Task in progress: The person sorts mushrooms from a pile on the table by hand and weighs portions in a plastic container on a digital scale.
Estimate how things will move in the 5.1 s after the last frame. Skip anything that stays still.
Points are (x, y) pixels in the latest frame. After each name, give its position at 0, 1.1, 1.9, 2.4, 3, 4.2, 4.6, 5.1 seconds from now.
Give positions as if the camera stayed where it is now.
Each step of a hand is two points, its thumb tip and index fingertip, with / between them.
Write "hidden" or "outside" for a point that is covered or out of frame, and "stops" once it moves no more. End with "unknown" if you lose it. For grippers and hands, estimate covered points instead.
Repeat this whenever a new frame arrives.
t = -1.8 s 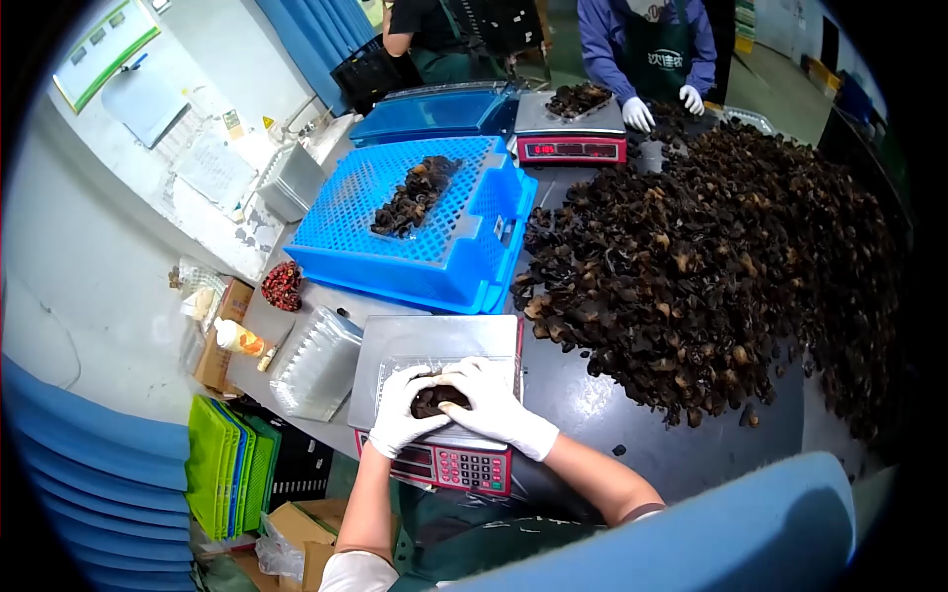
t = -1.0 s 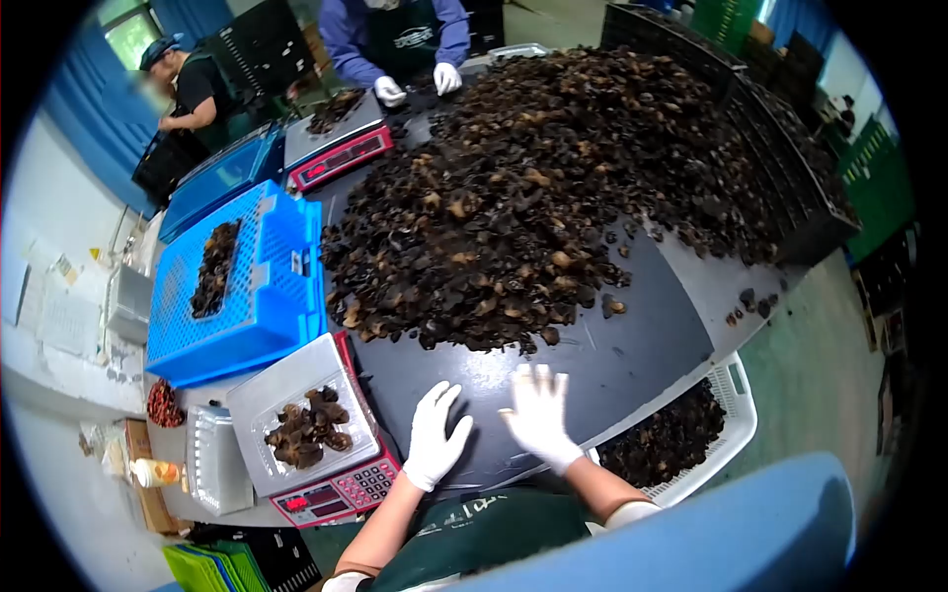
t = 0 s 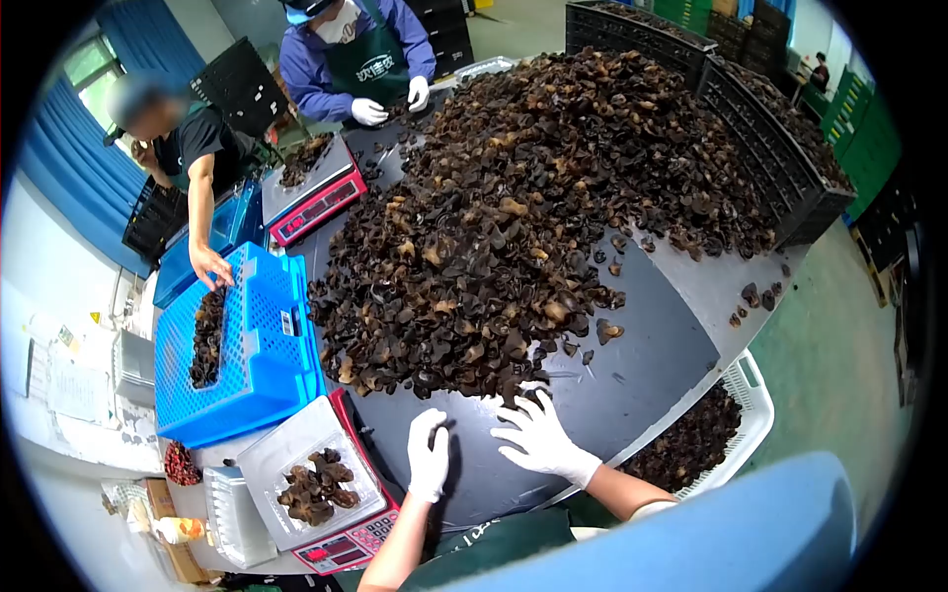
handful of dark mushrooms: hidden hidden hidden (502, 449) (502, 449) (478, 454) (472, 458) (480, 461)
left hand: (443, 431)/(443, 418) (465, 432)/(465, 418) (466, 409)/(466, 396) (619, 510)/(640, 476) (467, 439)/(459, 425) (445, 457)/(443, 440) (435, 450)/(436, 444) (440, 465)/(452, 461)
right hand: (504, 449)/(499, 432) (510, 467)/(503, 444) (489, 400)/(493, 396) (673, 448)/(665, 439) (576, 388)/(581, 357) (508, 436)/(501, 421) (493, 456)/(482, 446) (475, 490)/(462, 478)

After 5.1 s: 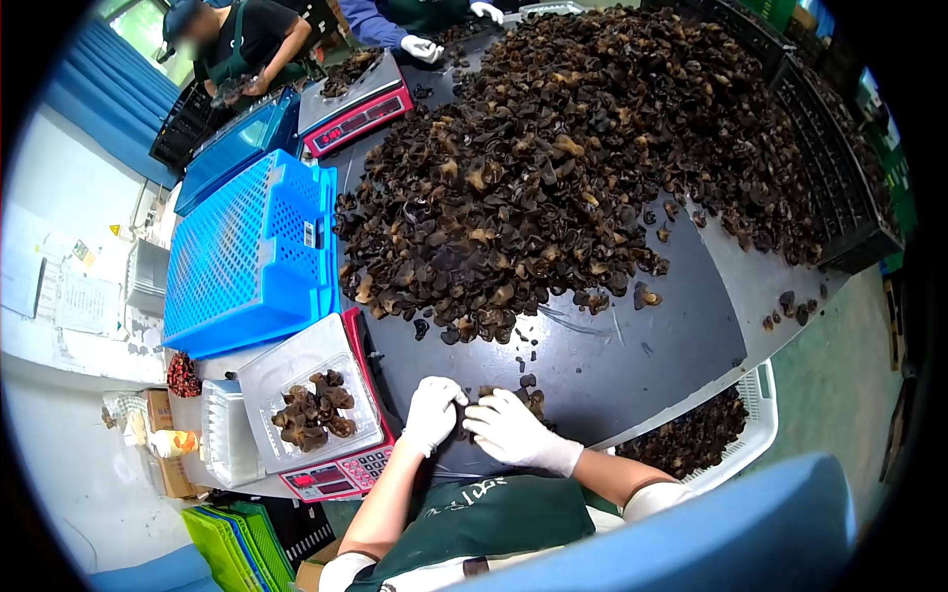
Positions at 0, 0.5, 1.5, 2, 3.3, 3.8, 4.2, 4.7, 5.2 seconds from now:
handful of dark mushrooms: (489, 408) (479, 415) (488, 428) (472, 428) (296, 405) (299, 409) (319, 390) (304, 410) (316, 412)
left hand: (447, 405)/(459, 403) (430, 343)/(429, 327) (474, 448)/(438, 401) (490, 427)/(481, 408) (266, 409)/(269, 399) (251, 431)/(237, 411) (315, 416)/(287, 378) (291, 439)/(254, 389) (325, 449)/(275, 391)
right hand: (479, 439)/(468, 424) (521, 391)/(516, 371) (533, 469)/(519, 414) (473, 436)/(458, 407) (304, 427)/(271, 390) (324, 376)/(299, 356) (325, 412)/(314, 400) (302, 408)/(278, 382) (320, 437)/(275, 391)

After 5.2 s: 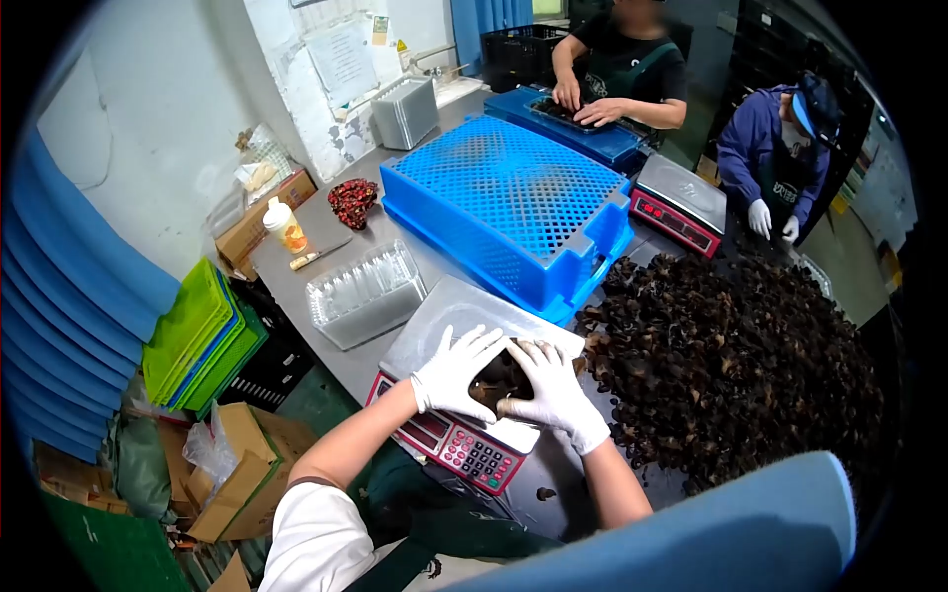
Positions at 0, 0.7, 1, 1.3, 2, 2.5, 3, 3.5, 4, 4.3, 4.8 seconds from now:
clear plastic tray: (501, 382) (501, 382) (501, 382) (501, 382) (501, 382) (501, 382) (504, 372) (499, 263) (509, 148) stops
handful of dark mushrooms: (499, 383) (508, 376) (511, 378) (511, 378) (511, 378) (511, 378) (504, 371) (499, 260) (509, 148) stops
left hand: (492, 420)/(503, 341) (511, 431)/(522, 367) (486, 430)/(487, 403) (476, 510)/(484, 498) (453, 502)/(473, 498) (518, 511)/(543, 493) (429, 360)/(432, 353) (431, 271)/(432, 268) (420, 220)/(417, 207) (358, 311)/(361, 305) (350, 302)/(348, 302)
right hand: (502, 410)/(511, 345) (522, 383)/(527, 361) (625, 391)/(632, 382) (601, 450)/(604, 441) (565, 485)/(567, 475) (580, 469)/(583, 459) (571, 412)/(573, 385) (575, 265)/(571, 255) (594, 338)/(585, 329) (664, 439)/(663, 424) (629, 490)/(633, 478)

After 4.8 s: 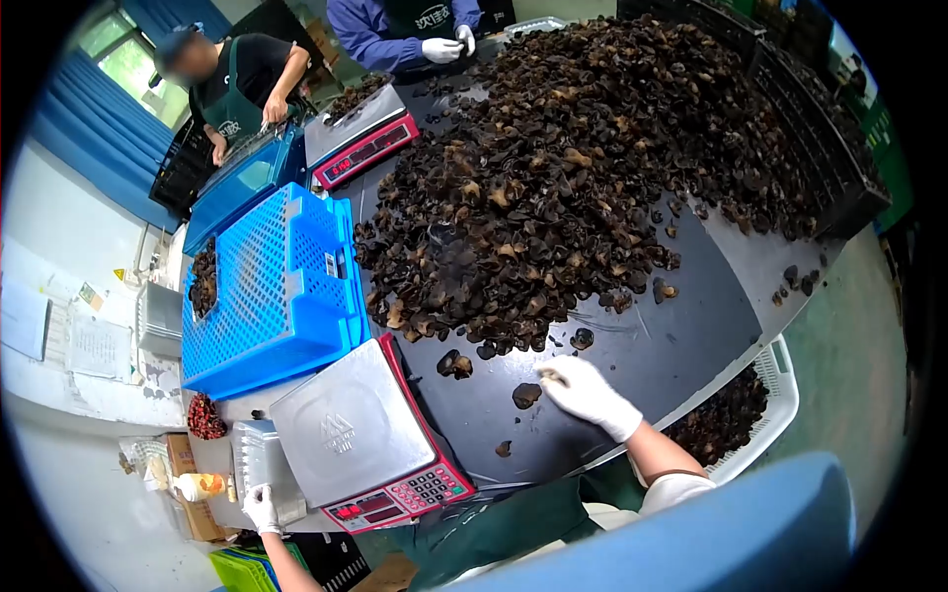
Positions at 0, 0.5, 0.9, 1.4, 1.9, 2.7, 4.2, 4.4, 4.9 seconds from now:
clear plastic tray: (264, 465) (268, 468) (354, 446) (369, 446) (364, 434) (353, 436) stops
few brown mushroom pieces: (455, 364) (451, 366) (477, 432) (396, 429) (360, 416) stops
left hand: (265, 487)/(265, 487) (249, 481)/(247, 480) (369, 488)/(368, 483) (394, 481)/(395, 476) (380, 481)/(372, 475) (475, 315)/(440, 302) (510, 430)/(500, 412) (510, 434)/(491, 410) (496, 366)/(491, 357)
right hand: (546, 383)/(538, 370) (460, 376)/(446, 364) (485, 434)/(474, 430) (401, 440)/(397, 425) (536, 367)/(543, 347) (730, 351)/(738, 336) (556, 439)/(550, 425) (559, 389)/(554, 381) (541, 405)/(540, 389)

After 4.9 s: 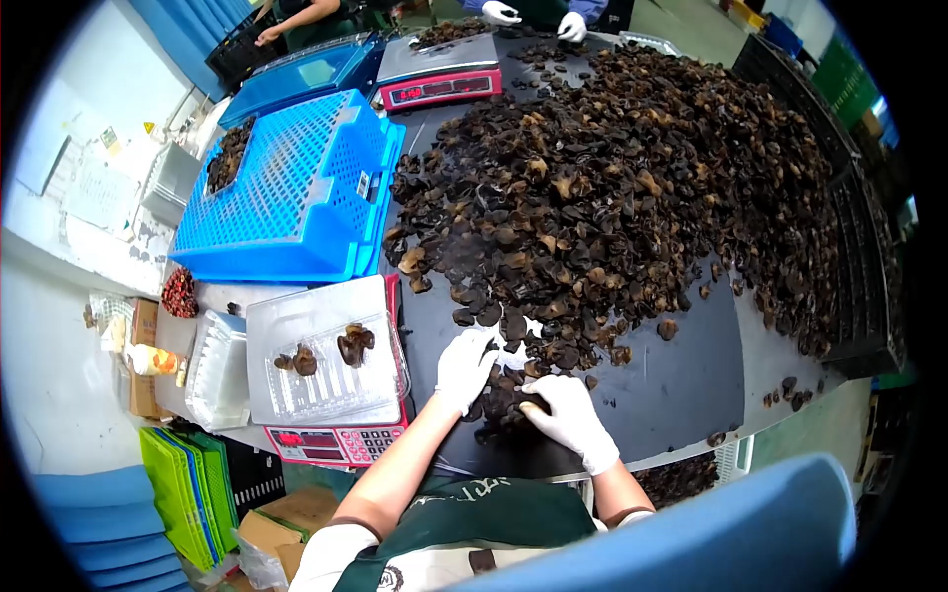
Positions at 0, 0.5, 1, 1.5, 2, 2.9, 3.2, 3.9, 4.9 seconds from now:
handful of dark mushrooms: (505, 407) (487, 393) (510, 413) (515, 416) (510, 428) (531, 437) (531, 437) (532, 421) (518, 432)
left hand: (493, 351)/(492, 339) (570, 413)/(575, 403) (496, 416)/(500, 404) (467, 405)/(474, 398) (474, 424)/(478, 411) (531, 421)/(534, 412) (515, 347)/(519, 315) (500, 396)/(494, 363) (476, 442)/(459, 398)
right hand: (524, 408)/(529, 391) (673, 368)/(677, 356) (531, 414)/(526, 395) (555, 396)/(549, 380) (541, 405)/(538, 408) (612, 413)/(591, 412) (712, 400)/(682, 415) (687, 398)/(666, 404) (542, 457)/(552, 426)

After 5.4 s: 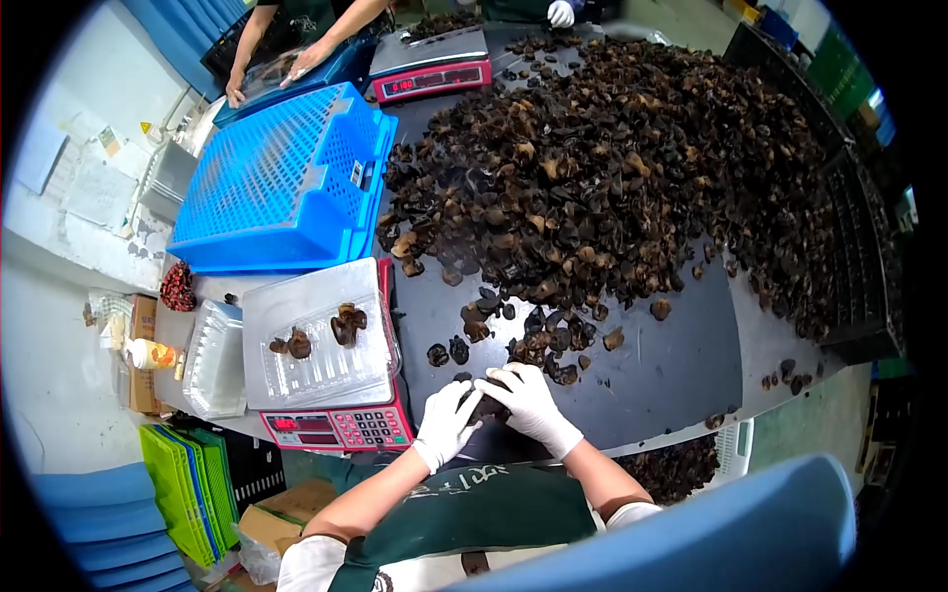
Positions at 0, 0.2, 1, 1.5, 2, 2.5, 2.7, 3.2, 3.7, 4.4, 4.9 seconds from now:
handful of dark mushrooms: (489, 400) (511, 380) (442, 341) (330, 351) (336, 341) (326, 349) stops
few dark mushroom pieces: hidden hidden hidden hidden hidden hidden (470, 334) (474, 337) (431, 350) (456, 368) (303, 346)
left hand: (481, 422)/(480, 391) (477, 406)/(473, 388) (305, 323)/(296, 313) (315, 359)/(296, 329) (333, 372)/(311, 328) (294, 396)/(274, 338) (290, 392)/(265, 347) (293, 388)/(297, 381) (436, 442)/(432, 415) (463, 438)/(474, 421) (278, 384)/(273, 363)
right hand: (495, 411)/(482, 382) (503, 383)/(507, 359) (452, 320)/(435, 301) (338, 387)/(321, 323) (348, 367)/(346, 308) (453, 363)/(454, 347) (492, 324)/(490, 327) (474, 346)/(475, 319) (426, 358)/(426, 345) (448, 373)/(449, 356) (309, 353)/(301, 335)

